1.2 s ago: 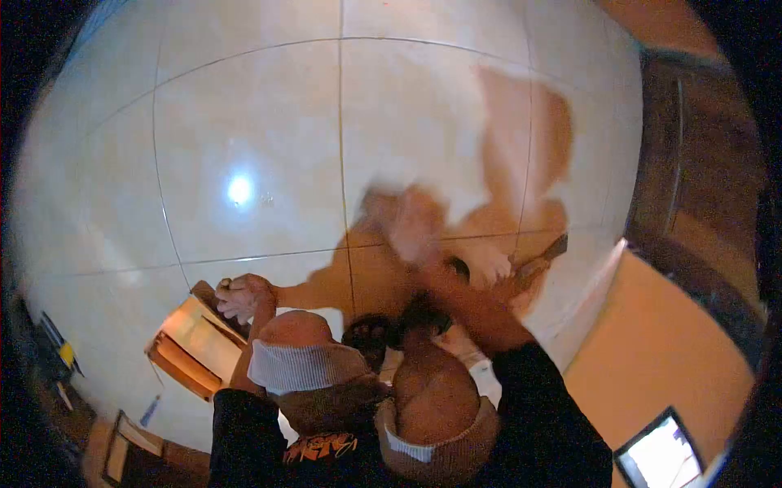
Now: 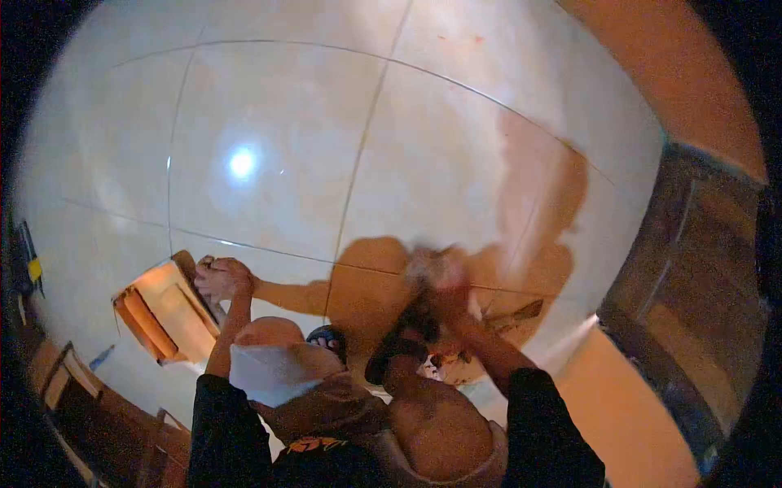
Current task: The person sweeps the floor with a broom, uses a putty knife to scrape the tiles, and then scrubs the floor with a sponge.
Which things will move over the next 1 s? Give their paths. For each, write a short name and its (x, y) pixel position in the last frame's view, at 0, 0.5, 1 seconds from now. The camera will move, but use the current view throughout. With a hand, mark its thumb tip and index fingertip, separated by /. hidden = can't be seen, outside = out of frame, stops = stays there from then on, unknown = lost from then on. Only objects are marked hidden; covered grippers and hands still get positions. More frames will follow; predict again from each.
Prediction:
gray-brown sponge: (424, 262) (303, 236) (353, 117)
right hand: (432, 264)/(431, 246) (312, 213)/(302, 202) (375, 139)/(383, 121)

